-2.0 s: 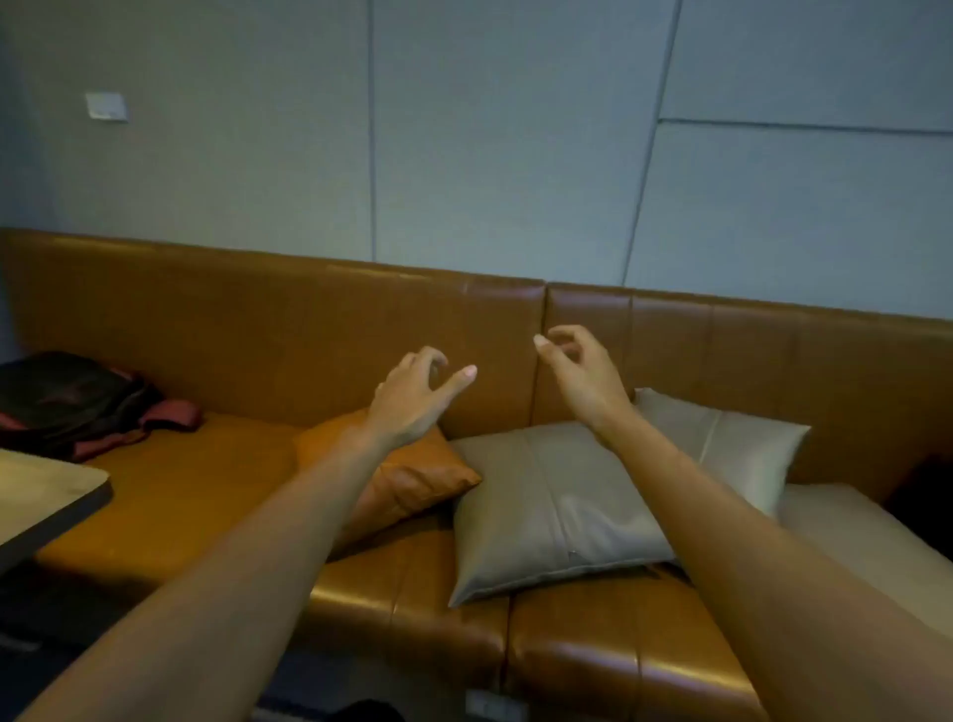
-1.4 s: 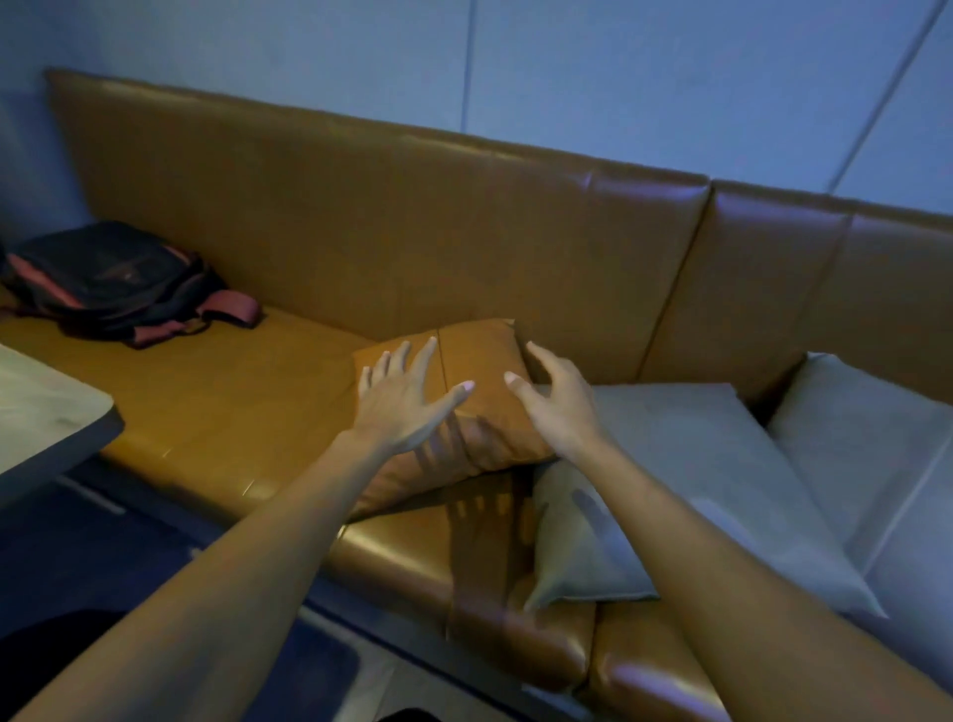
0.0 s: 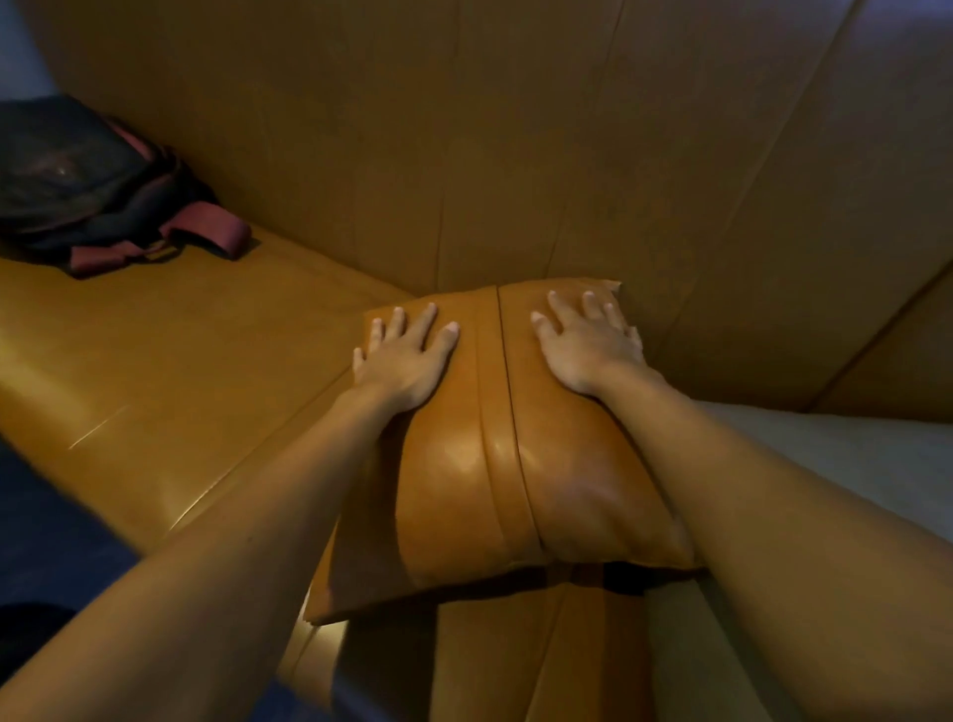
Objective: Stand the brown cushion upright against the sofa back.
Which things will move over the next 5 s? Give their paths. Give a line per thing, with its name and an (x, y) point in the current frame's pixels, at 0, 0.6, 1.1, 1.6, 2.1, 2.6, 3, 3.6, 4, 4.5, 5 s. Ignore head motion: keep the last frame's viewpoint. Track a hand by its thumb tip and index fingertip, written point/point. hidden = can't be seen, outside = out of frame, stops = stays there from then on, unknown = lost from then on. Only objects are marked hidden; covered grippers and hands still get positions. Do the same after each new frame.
brown leather cushion: (503, 435) (509, 436) (511, 435) (520, 440) (556, 309) (570, 270) (531, 270) (502, 268) (491, 266) (491, 265) (491, 255)
left hand: (456, 324)/(432, 306) (437, 328)/(393, 321) (437, 326)/(363, 348) (442, 324)/(377, 346) (469, 194)/(408, 180) (529, 301)/(446, 260) (488, 324)/(412, 283) (492, 339)/(411, 288) (522, 353)/(438, 289) (519, 353)/(434, 291) (761, 526)/(680, 404)
right hand: (537, 314)/(554, 292) (568, 319)/(597, 305) (613, 317)/(630, 339) (655, 349)/(662, 395) (688, 304)/(652, 311) (597, 344)/(647, 324) (554, 341)/(608, 308) (543, 326)/(564, 290) (529, 319)/(590, 270) (526, 281)/(537, 224) (711, 408)/(721, 358)

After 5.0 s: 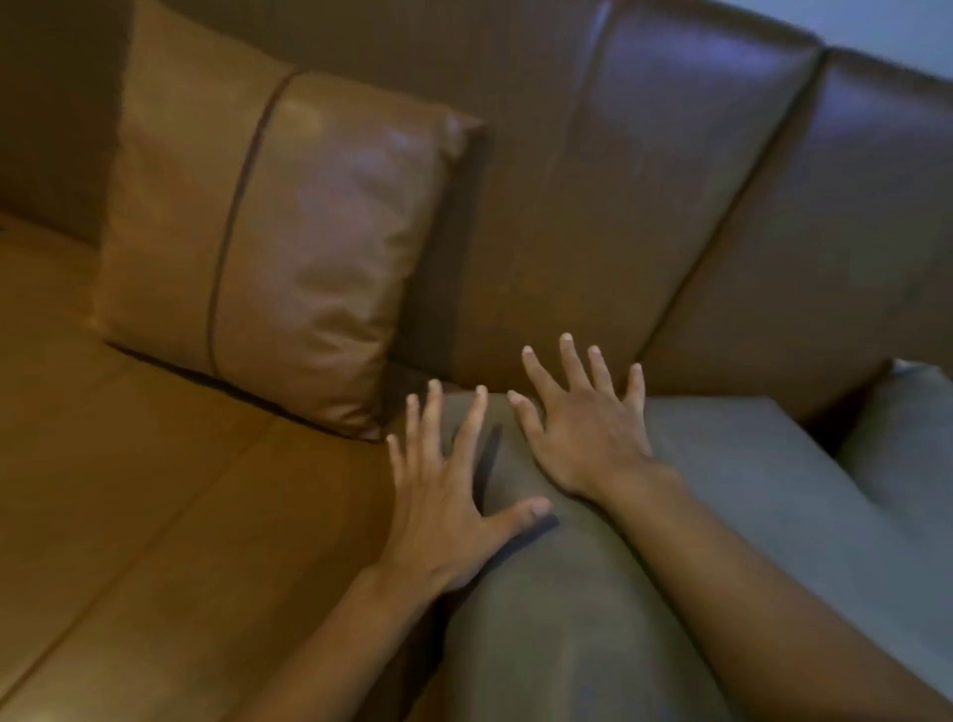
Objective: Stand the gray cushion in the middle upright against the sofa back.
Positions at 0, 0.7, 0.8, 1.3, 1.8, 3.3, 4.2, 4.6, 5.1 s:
gray cushion with thin dark seam: (670, 573) (714, 639) (713, 638) (675, 616) (674, 601) (502, 328) (486, 328) (472, 323) (468, 319)
left hand: (549, 502)/(481, 387) (657, 567)/(586, 470) (644, 572)/(564, 472) (611, 501)/(477, 500) (608, 490)/(507, 464) (357, 273)/(305, 223) (455, 361)/(406, 276) (432, 369)/(327, 306) (446, 403)/(316, 345)
right hand: (514, 391)/(525, 343) (882, 555)/(872, 507) (915, 569)/(901, 526) (912, 565)/(906, 529) (943, 575)/(922, 528) (596, 407)/(647, 381) (574, 326)/(609, 260) (578, 403)/(629, 356) (544, 482)/(600, 425)

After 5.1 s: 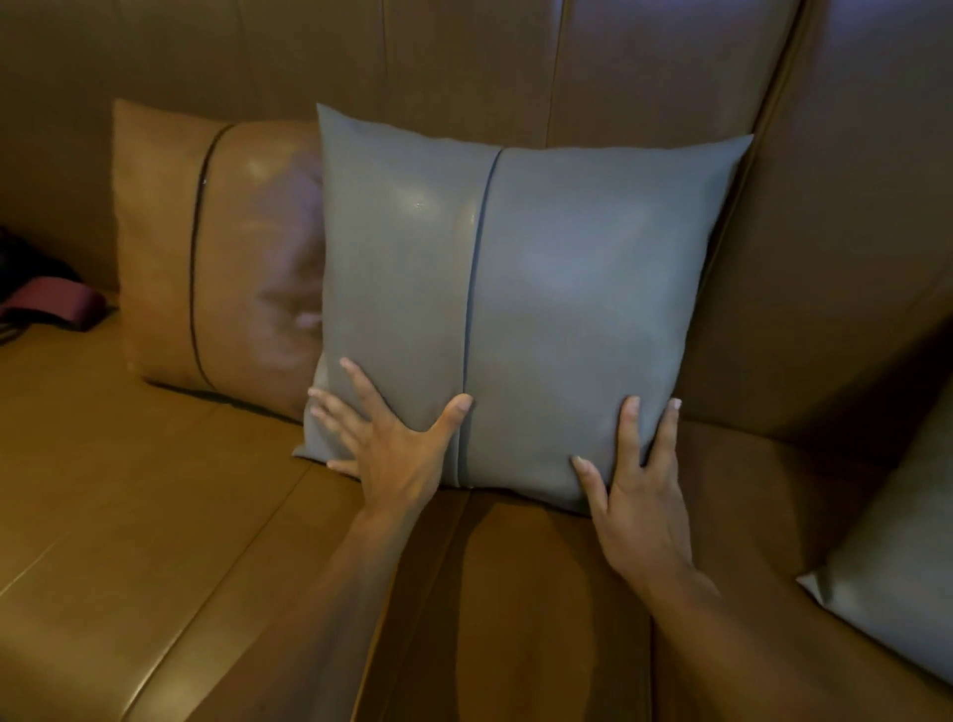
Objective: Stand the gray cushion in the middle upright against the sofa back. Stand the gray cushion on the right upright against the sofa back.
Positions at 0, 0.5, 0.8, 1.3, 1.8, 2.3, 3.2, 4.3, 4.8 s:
gray cushion with thin dark seam: (506, 313) (457, 307) stops
light gray cushion with stitched band: (901, 558) (901, 558) (901, 558) outside outside outside outside outside outside
left hand: (467, 397)/(348, 362) (576, 475)/(444, 438) outside/(833, 388) outside outside/(897, 438) outside/(819, 616) outside/(901, 609) (926, 663)/(827, 537) outside/(887, 617)
right hand: (579, 461)/(630, 397) (896, 477)/(893, 406) outside outside outside outside/(875, 653) outside outside outside/(911, 565)

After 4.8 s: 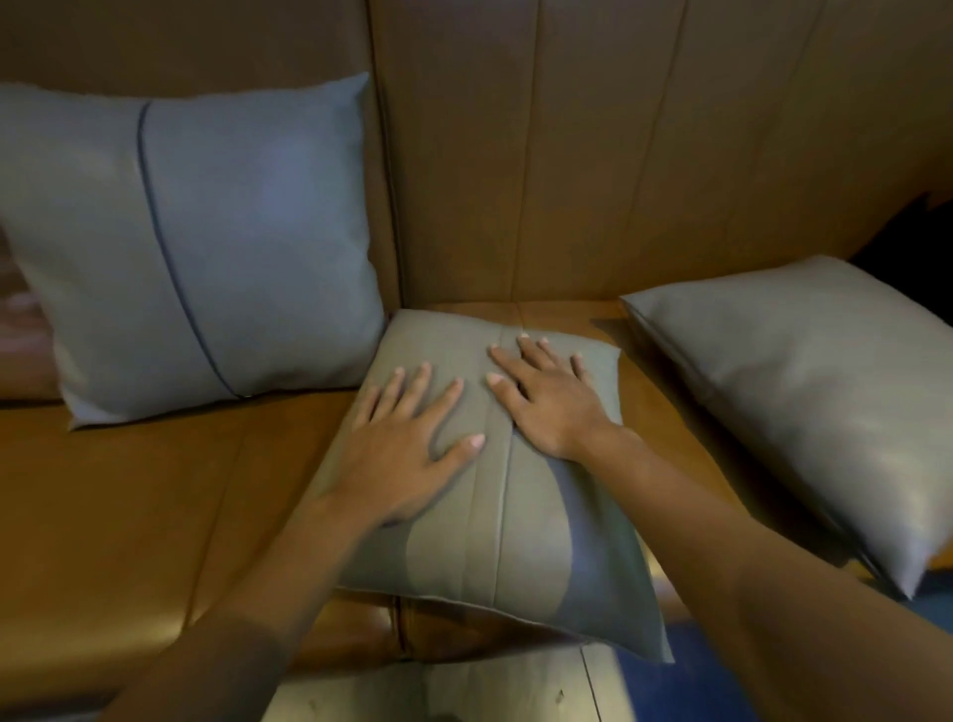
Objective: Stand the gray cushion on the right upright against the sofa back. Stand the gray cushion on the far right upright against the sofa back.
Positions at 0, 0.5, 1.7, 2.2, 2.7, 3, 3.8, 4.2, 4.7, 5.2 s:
light gray cushion with stitched band: (494, 464) (490, 475) (487, 465) (517, 344) (511, 217) (505, 222) (504, 191) stops
taupe-gray leather cushion: (819, 395) (819, 395) (819, 395) (819, 395) (819, 395) (819, 395) (819, 395) (913, 367) (925, 359) (707, 409)
left hand: (475, 434)/(460, 369) (409, 443)/(373, 397) (409, 397)/(357, 400) (448, 352)/(390, 309) (467, 287)/(370, 212) (468, 298)/(383, 222) (782, 439)/(742, 326) (884, 428)/(759, 360) (871, 389)/(787, 308) (607, 313)/(632, 236)
right hand: (494, 374)/(494, 343) (523, 386)/(542, 350) (560, 379)/(602, 373) (614, 275)/(641, 296) (593, 193)/(624, 182) (580, 212)/(624, 195) (882, 336)/(894, 330) (918, 367)/(930, 356) (946, 355)/outside (761, 302)/(782, 289)

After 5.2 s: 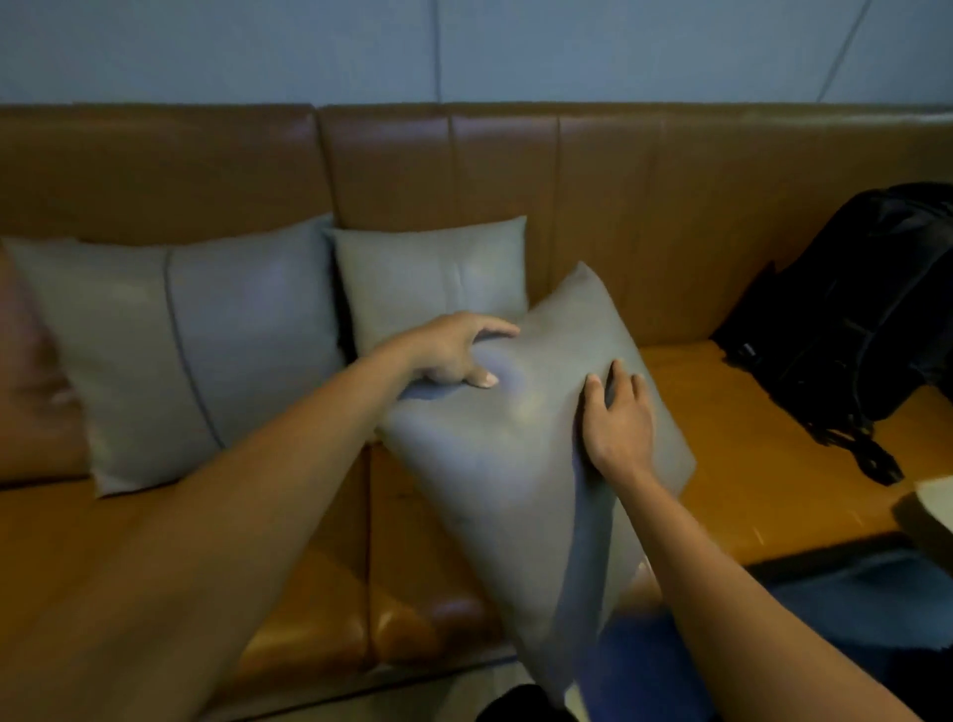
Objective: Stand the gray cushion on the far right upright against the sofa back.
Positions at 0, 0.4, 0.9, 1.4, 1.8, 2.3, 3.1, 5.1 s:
taupe-gray leather cushion: (543, 454) (424, 470) (422, 474) (423, 473) (425, 476) (417, 474) (327, 432) hidden
left hand: (490, 393)/(509, 337) (310, 388)/(329, 358) (357, 436)/(350, 398) (416, 461)/(398, 414) (333, 452)/(303, 426) (252, 423)/(241, 453) (77, 337)/(59, 338) unknown
right hand: (595, 376)/(618, 363) (420, 425)/(451, 388) (473, 406)/(488, 372) (424, 409)/(428, 372) (492, 384)/(513, 361) (549, 364)/(561, 406) (549, 264)/(525, 273) unknown

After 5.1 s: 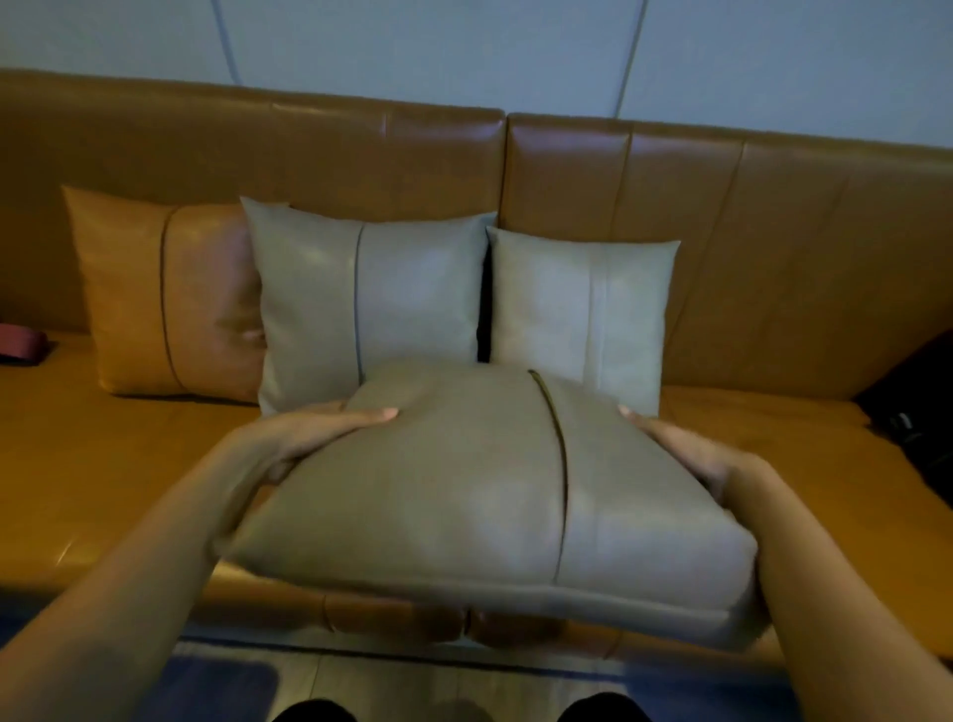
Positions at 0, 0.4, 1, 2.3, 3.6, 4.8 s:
taupe-gray leather cushion: hidden (511, 415) (514, 408) (512, 398) (801, 337) (773, 355)

